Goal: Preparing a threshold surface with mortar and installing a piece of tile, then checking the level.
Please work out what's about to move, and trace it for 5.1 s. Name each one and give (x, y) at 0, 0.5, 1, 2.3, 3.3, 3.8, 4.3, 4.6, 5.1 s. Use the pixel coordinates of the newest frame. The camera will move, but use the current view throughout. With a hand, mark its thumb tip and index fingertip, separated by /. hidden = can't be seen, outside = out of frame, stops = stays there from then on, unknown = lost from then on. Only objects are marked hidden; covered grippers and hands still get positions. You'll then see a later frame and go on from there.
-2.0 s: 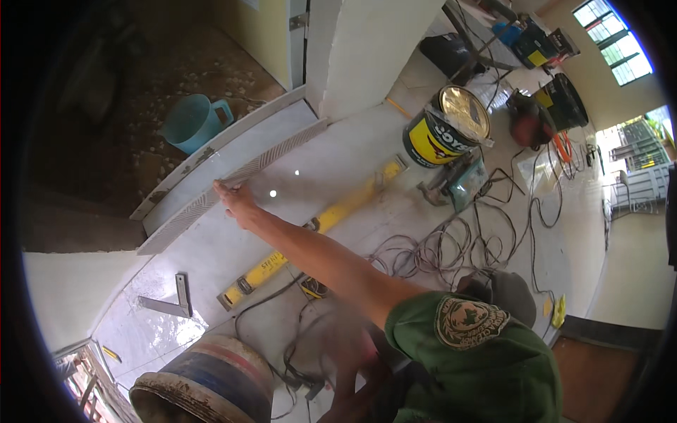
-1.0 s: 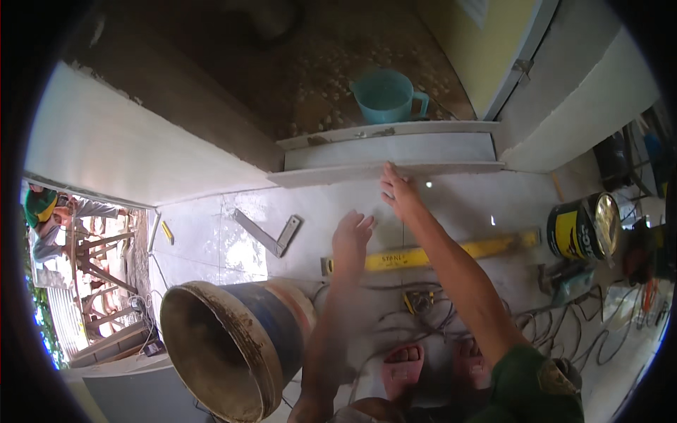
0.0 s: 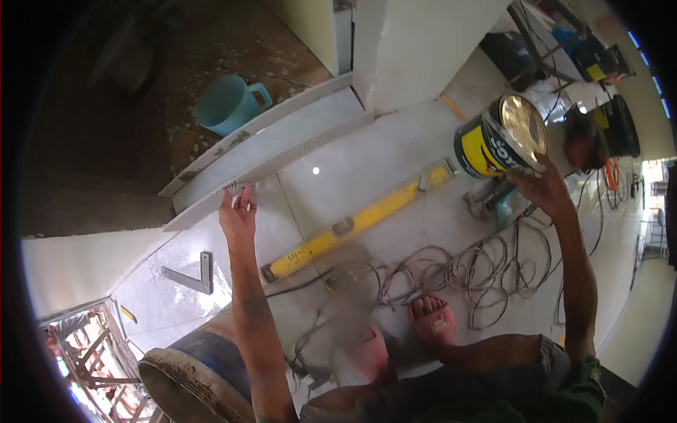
long tile strip with mortar-smeared ribbed back: (269, 167) (263, 166) (263, 168) (262, 167) (264, 165) (262, 165) (261, 161) (256, 161) (260, 190)
left hand: (224, 189)/(232, 184) (220, 182)/(229, 184) (222, 177)/(234, 182) (222, 174)/(228, 179) (226, 172)/(231, 173) (223, 171)/(226, 172) (216, 170)/(217, 168) (211, 173)/(212, 171) (221, 212)/(220, 209)
right hand: (540, 151)/(524, 157) (545, 152)/(523, 150) (493, 170)/(463, 172) (352, 159)/(355, 171) (298, 133)/(302, 134) (297, 132)/(302, 133) (293, 126)/(297, 128) (291, 124)/(289, 127) (307, 156)/(304, 154)

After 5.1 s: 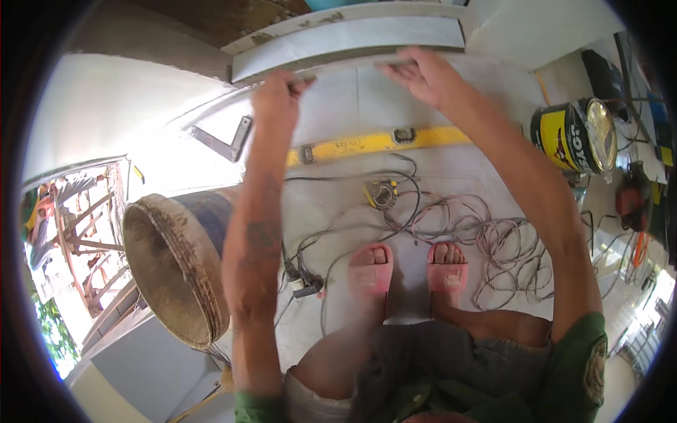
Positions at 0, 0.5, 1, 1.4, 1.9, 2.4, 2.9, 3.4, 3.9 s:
long tile strip with mortar-smeared ribbed back: (341, 67) (386, 105) (375, 97) (375, 97) (378, 103) (381, 104) (383, 105) stops
yellow spirit level: (400, 139) (400, 139) (400, 139) (400, 139) (399, 164) (404, 166) (417, 163) stops
left hand: (290, 75)/(290, 73) (352, 114)/(354, 113) (352, 109)/(355, 112) (340, 117)/(343, 117) (359, 120)/(358, 118) (352, 119)/(358, 120) (353, 117)/(358, 120) (349, 122)/(352, 127) (343, 126)/(345, 129)
right hand: (402, 53)/(397, 53) (445, 101)/(439, 100) (439, 102)/(435, 101) (416, 129)/(413, 124) (411, 160)/(405, 150) (433, 172)/(430, 149) (444, 204)/(440, 180) (452, 258)/(445, 237) (440, 278)/(422, 253)

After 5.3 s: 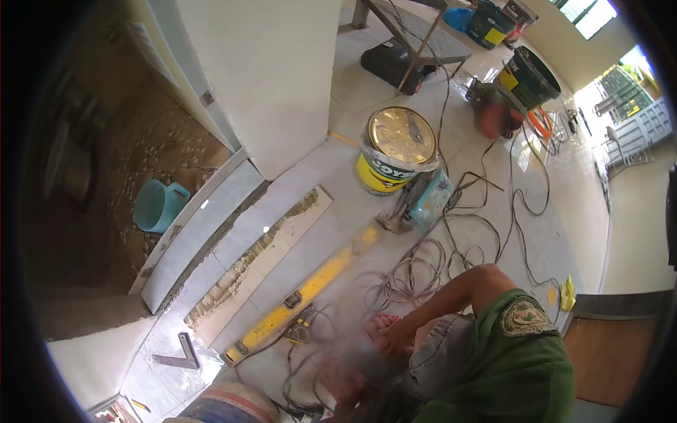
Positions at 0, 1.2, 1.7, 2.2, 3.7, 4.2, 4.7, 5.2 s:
left hand: (353, 369)/(349, 360) (385, 422)/(379, 410) outside outside (630, 163)/(623, 165) unknown
right hand: (402, 356)/(389, 358) (436, 354)/(432, 343) outside (554, 413)/(546, 411) (623, 184)/(617, 188) (622, 152)/(618, 154) (614, 120)/(610, 119) (599, 79)/(597, 83)

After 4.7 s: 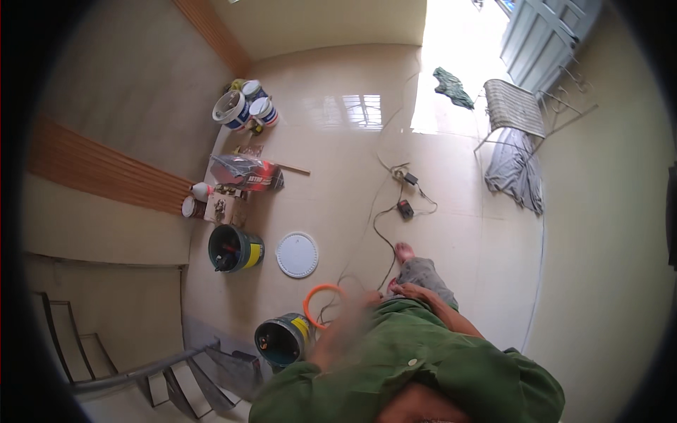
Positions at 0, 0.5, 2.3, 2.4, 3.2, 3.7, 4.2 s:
green-handled rubber mallet: hidden hidden hidden (214, 114) (237, 100) (310, 151) (360, 246)
right hand: (398, 288)/(392, 289) (351, 202)/(357, 204) (216, 123)/(219, 121) (212, 117)/(214, 117) (236, 96)/(241, 93) (277, 141)/(280, 139) (327, 259)/(331, 253)

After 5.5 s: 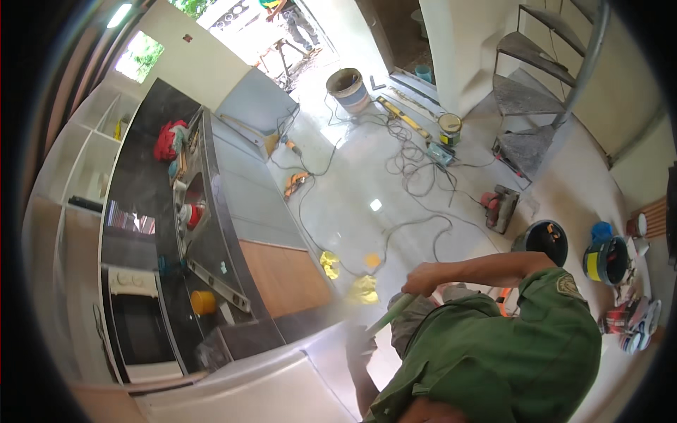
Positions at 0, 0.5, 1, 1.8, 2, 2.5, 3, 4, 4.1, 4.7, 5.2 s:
green-handled rubber mallet: (386, 318) (321, 235) (291, 151) (321, 87) (327, 90) (376, 112) (404, 110) stops
left hand: (363, 331)/(365, 330) (304, 244)/(312, 246) (279, 151)/(284, 150) (321, 103)/(323, 108) (323, 105)/(326, 110) (365, 109)/(364, 110) (397, 105)/(396, 101) (393, 96)/(394, 96) (395, 92)/(397, 93) (403, 85)/(405, 86) (403, 84)/(404, 85)
right hand: (426, 297)/(412, 295) (348, 226)/(340, 220) (307, 141)/(302, 145) (329, 69)/(328, 69) (343, 72)/(339, 73) (397, 116)/(395, 120) (421, 119)/(427, 125) (415, 100)/(417, 100) (417, 97)/(419, 96) (425, 95)/(425, 96) (425, 95)/(424, 96)

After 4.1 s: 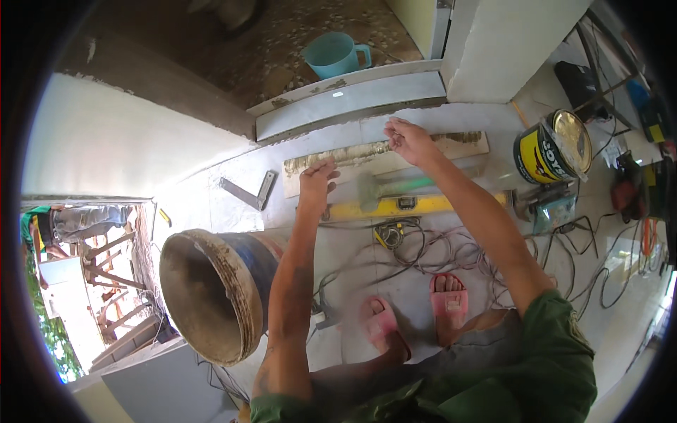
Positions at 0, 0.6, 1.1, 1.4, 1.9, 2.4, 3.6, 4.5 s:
long glossy white tile piece: (348, 99) (349, 100) (349, 100) (355, 99) (353, 100) (370, 101) (342, 106) (348, 102)
left hand: (332, 163)/(333, 159) (320, 127)/(323, 125) (317, 124)/(319, 123) (322, 122)/(323, 123) (325, 126)/(324, 127) (339, 127)/(340, 125) (322, 129)/(321, 126) (317, 126)/(318, 121)
right hand: (392, 122)/(391, 117) (393, 102)/(389, 106) (392, 102)/(390, 106) (397, 101)/(396, 104) (393, 104)/(392, 107) (402, 109)/(404, 110) (389, 107)/(387, 108) (388, 103)/(387, 105)

